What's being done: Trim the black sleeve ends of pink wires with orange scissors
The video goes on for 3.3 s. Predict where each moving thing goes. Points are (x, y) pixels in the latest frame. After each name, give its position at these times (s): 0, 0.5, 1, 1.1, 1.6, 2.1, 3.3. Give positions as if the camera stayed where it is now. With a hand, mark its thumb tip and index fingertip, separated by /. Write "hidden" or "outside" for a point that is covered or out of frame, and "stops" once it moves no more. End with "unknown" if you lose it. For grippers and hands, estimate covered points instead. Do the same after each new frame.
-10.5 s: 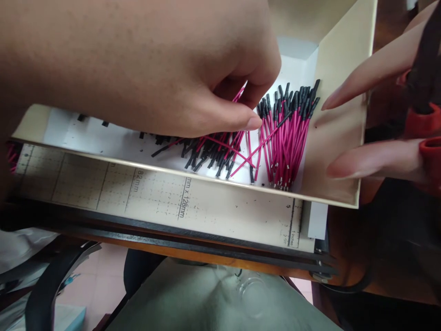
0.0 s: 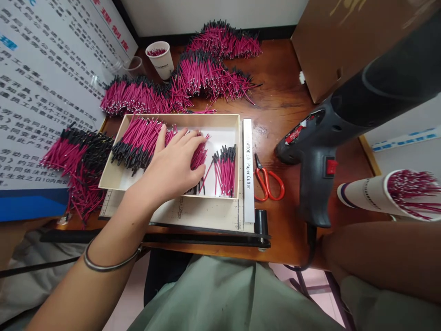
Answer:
orange-handled scissors: (265, 180) (265, 180) (265, 180) (265, 180) (261, 173) (266, 152) (245, 167)
left hand: (202, 163)/(206, 143) (200, 161)/(208, 138) (202, 160)/(206, 139) (202, 159)/(208, 139) (199, 157)/(205, 137) (199, 157)/(208, 135) (193, 145)/(191, 125)

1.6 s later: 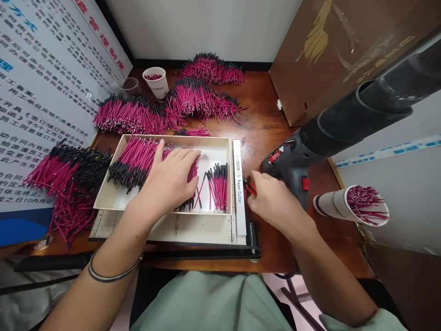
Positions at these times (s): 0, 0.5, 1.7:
orange-handled scissors: (249, 188) (253, 174) (236, 185)
left hand: (194, 174)/(199, 155) (193, 174)/(201, 153) (189, 164)/(186, 145)
right hand: (258, 193)/(252, 188) (253, 181)/(246, 167) (225, 185)/(229, 176)

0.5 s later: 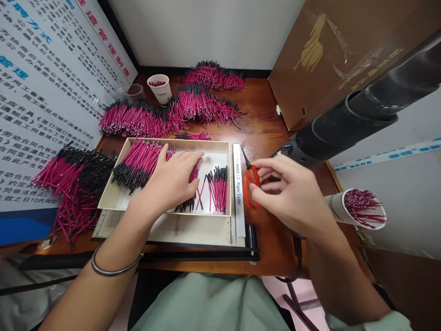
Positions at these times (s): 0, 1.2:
orange-handled scissors: (251, 177) (235, 187)
left hand: (194, 176)/(202, 156) (189, 166)/(187, 148)
right hand: (251, 183)/(245, 170) (224, 187)/(229, 179)

